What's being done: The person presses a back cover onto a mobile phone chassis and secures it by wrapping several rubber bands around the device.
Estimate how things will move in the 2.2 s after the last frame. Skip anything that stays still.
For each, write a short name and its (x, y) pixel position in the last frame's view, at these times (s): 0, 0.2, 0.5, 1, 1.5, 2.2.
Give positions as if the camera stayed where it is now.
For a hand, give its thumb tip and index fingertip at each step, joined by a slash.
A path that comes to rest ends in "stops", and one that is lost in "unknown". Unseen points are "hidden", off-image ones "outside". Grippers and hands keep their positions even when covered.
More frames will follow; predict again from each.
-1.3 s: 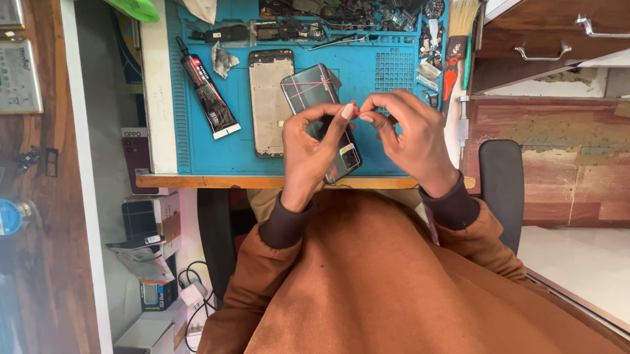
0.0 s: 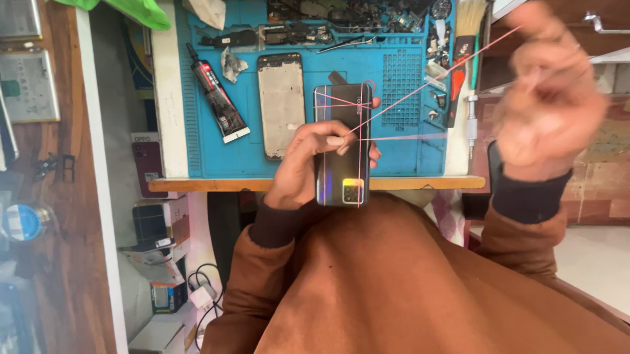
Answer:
glossy dark smartphone wrapped in bands: (343, 146) (343, 124) (326, 111) (360, 125) (370, 140) (384, 159)
pink-red rubber band: (438, 98) (508, 105) (405, 148) (437, 133) (433, 122) (455, 157)
left hand: (335, 138)/(349, 149) (340, 116)/(342, 76) (340, 109)/(237, 80) (365, 130)/(267, 124) (348, 150)/(443, 120) (376, 148)/(377, 101)
right hand: (512, 102)/(491, 72) (458, 141)/(457, 55) (387, 183)/(390, 92) (403, 153)/(431, 82) (402, 161)/(410, 128) (526, 206)/(498, 198)

